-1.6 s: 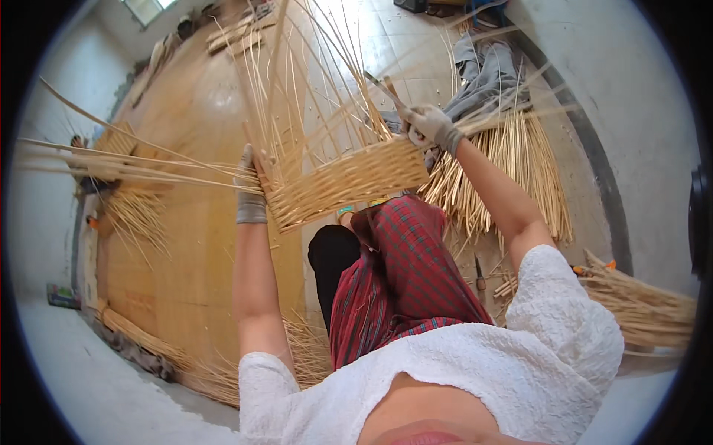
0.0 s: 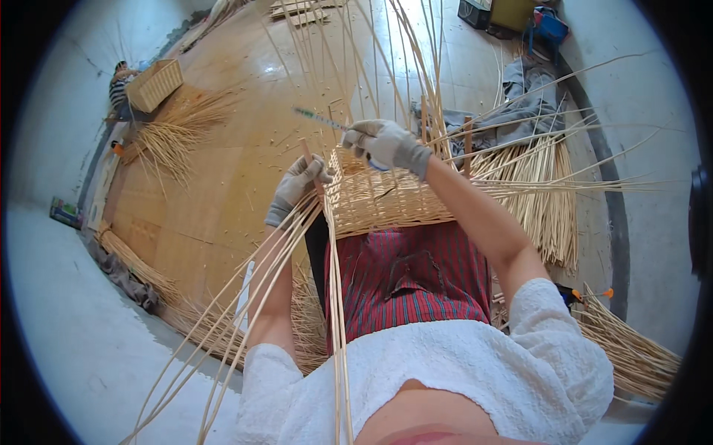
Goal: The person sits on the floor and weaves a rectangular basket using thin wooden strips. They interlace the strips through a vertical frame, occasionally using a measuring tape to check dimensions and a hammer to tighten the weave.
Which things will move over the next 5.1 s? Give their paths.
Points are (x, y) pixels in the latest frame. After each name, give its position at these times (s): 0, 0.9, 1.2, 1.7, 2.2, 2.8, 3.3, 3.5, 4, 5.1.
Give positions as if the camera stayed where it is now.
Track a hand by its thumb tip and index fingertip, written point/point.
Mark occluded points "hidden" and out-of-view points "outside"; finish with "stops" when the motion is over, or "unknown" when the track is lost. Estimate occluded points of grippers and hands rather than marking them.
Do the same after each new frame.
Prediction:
rectangular woven wicker basket: (384, 198) (402, 188) (404, 187) (401, 190) (400, 189) (393, 186) (394, 185) (395, 183) (399, 184) (391, 187)
small measuring tape: (377, 160) (486, 122) (484, 126) (480, 128) (484, 120) (462, 296) stops
left hand: (313, 161)/(320, 156) (301, 139)/(311, 133) (302, 138)/(312, 132) (305, 142)/(312, 138) (297, 138)/(313, 128) (364, 221)/(351, 208) (375, 195)/(366, 195) (375, 194)/(367, 195) (372, 195)/(367, 192) (359, 193)/(359, 191)
right hand: (349, 134)/(354, 142) (479, 120)/(475, 117) (476, 122)/(469, 113) (472, 126)/(473, 118) (476, 119)/(469, 107) (428, 196)/(431, 186) (428, 178)/(431, 178) (422, 200)/(428, 192) (333, 119)/(330, 110) (377, 135)/(390, 89)

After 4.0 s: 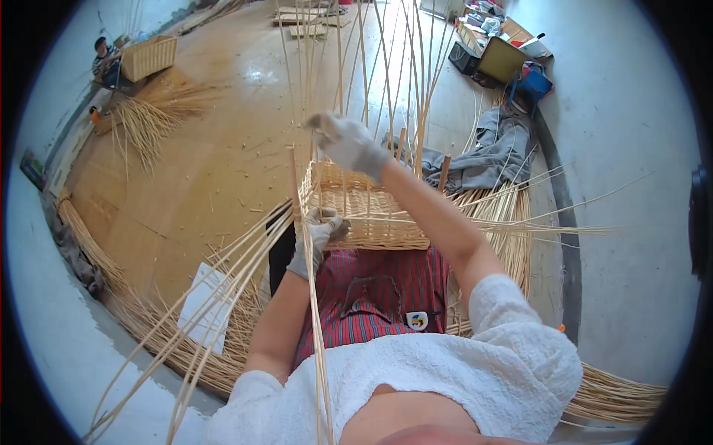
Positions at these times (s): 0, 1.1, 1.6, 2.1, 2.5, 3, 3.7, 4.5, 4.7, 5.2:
rectangular woven wicker basket: (365, 209) (358, 211) (363, 211) (357, 213) (359, 213) (368, 213) (361, 212) (358, 212) (358, 212) (350, 208)
left hand: (337, 216)/(332, 213) (326, 213)/(325, 210) (372, 202)/(369, 210) (400, 202)/(397, 185) (411, 200)/(404, 185) (261, 157)/(267, 156) (289, 142)/(298, 143) (299, 254)/(287, 222) (295, 226)/(280, 204) (273, 256)/(270, 240)
right hand: (318, 135)/(315, 126) (355, 159)/(376, 117) (394, 163)/(393, 143) (465, 200)/(469, 195) (460, 149)/(469, 124) (437, 144)/(438, 147) (432, 154)/(436, 147) (288, 352)/(291, 340) (297, 350)/(302, 342) (394, 208)/(390, 205)

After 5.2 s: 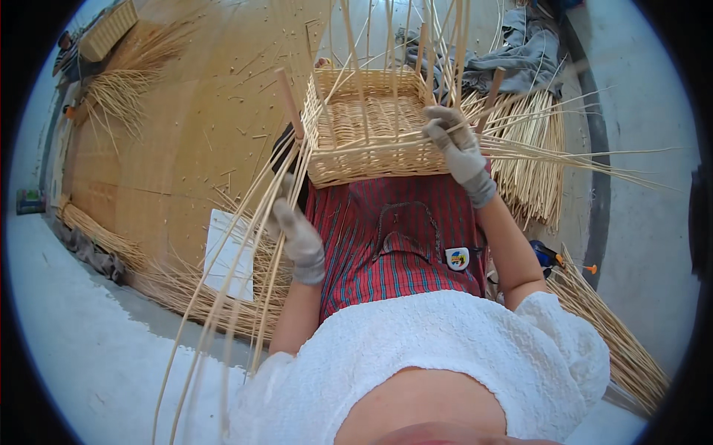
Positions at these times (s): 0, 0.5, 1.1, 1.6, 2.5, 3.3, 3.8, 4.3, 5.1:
rectangular woven wicker basket: (377, 128) (374, 123) (378, 128) (381, 120) (403, 122) (376, 129) (377, 126) (394, 132) (384, 121)
left hand: (287, 206)/(280, 186) (342, 146)/(316, 129) (326, 141)/(304, 130) (379, 127)/(378, 128) (383, 117)/(369, 94) (419, 134)/(410, 111) (285, 172)/(290, 165) (287, 196)/(294, 181) (348, 130)/(333, 132)
right hand: (434, 125)/(428, 121) (434, 120)/(434, 115) (320, 35)/outside (438, 109)/(437, 101) (504, 133)/(501, 128) (437, 110)/(435, 112) (328, 242)/(306, 231) (401, 90)/(396, 91) (425, 118)/(433, 87)

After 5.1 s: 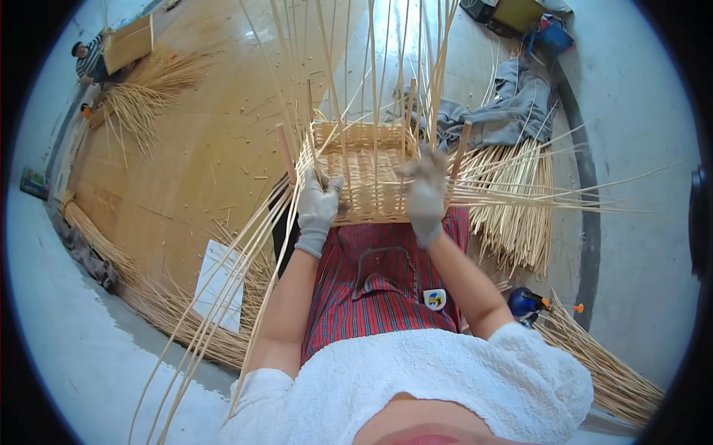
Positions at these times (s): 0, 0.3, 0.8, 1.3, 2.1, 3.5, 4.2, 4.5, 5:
rectangular woven wicker basket: (370, 172) (376, 153) (376, 153) (376, 153) (376, 153) (380, 176) (379, 173) (384, 175) (368, 172)
left hand: (338, 179)/(325, 180) (361, 199)/(288, 128) (395, 426)/(392, 384) (308, 372)/(369, 213) (394, 243)/(397, 237) (427, 174)/(422, 168) (460, 195)/(446, 154) (365, 165)/(372, 160) (414, 203)/(417, 187)
right hand: (404, 170)/(413, 142) (459, 248)/(463, 144) (507, 370)/(532, 362) (532, 338)/(502, 343) (428, 208)/(423, 209) (474, 118)/(470, 91) (423, 219)/(428, 189) (434, 179)/(444, 165) (445, 161)/(457, 152)

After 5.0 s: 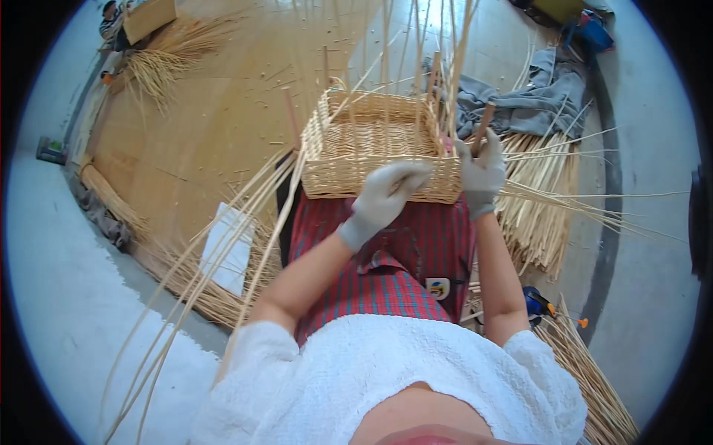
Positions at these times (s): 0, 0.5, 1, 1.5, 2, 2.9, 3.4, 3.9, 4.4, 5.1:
rectangular woven wicker basket: (379, 145) (381, 152) (365, 148) (364, 144) (370, 150) (384, 149) (378, 149) (381, 150) (387, 146) (384, 153)
left hand: (422, 183)/(428, 166) (291, 205)/(289, 184) (284, 208)/(282, 191) (333, 160)/(311, 138) (319, 159)/(301, 134) (369, 147)/(365, 142) (424, 145)/(415, 129) (320, 189)/(305, 165) (311, 185)/(294, 156) (314, 184)/(293, 168)
right hand: (464, 141)/(477, 132) (279, 308)/(276, 290) (420, 139)/(409, 139) (393, 134)/(393, 126) (366, 93)/(388, 42) (470, 158)/(466, 153) (478, 111)/(495, 87) (322, 137)/(341, 120) (306, 96)/(312, 91) (306, 105)/(300, 102)

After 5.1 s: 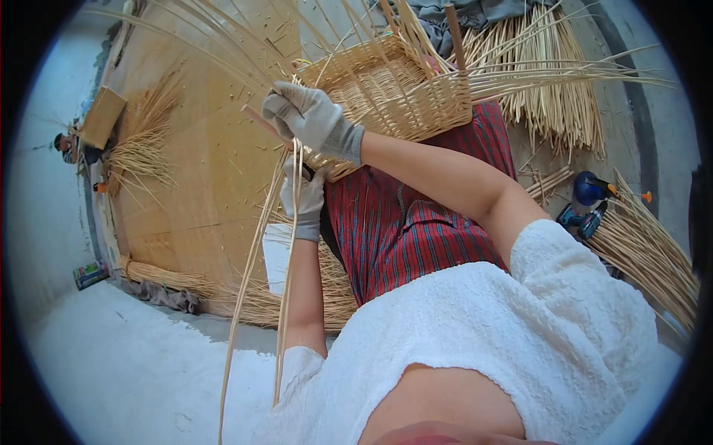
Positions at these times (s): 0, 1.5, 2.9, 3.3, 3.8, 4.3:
rectangular woven wicker basket: (377, 106) (368, 104) (359, 108) stops
left hand: (329, 169)/(301, 164) (336, 102)/(324, 97) (308, 179)/(305, 171) (309, 157)/(305, 131) (321, 141)/(308, 128) (321, 144)/(307, 129)
right hand: (270, 108)/(265, 108) (441, 73)/(438, 69) (331, 222)/(323, 215) (343, 233)/(337, 220) (286, 70)/(254, 53) (379, 134)/(379, 124)

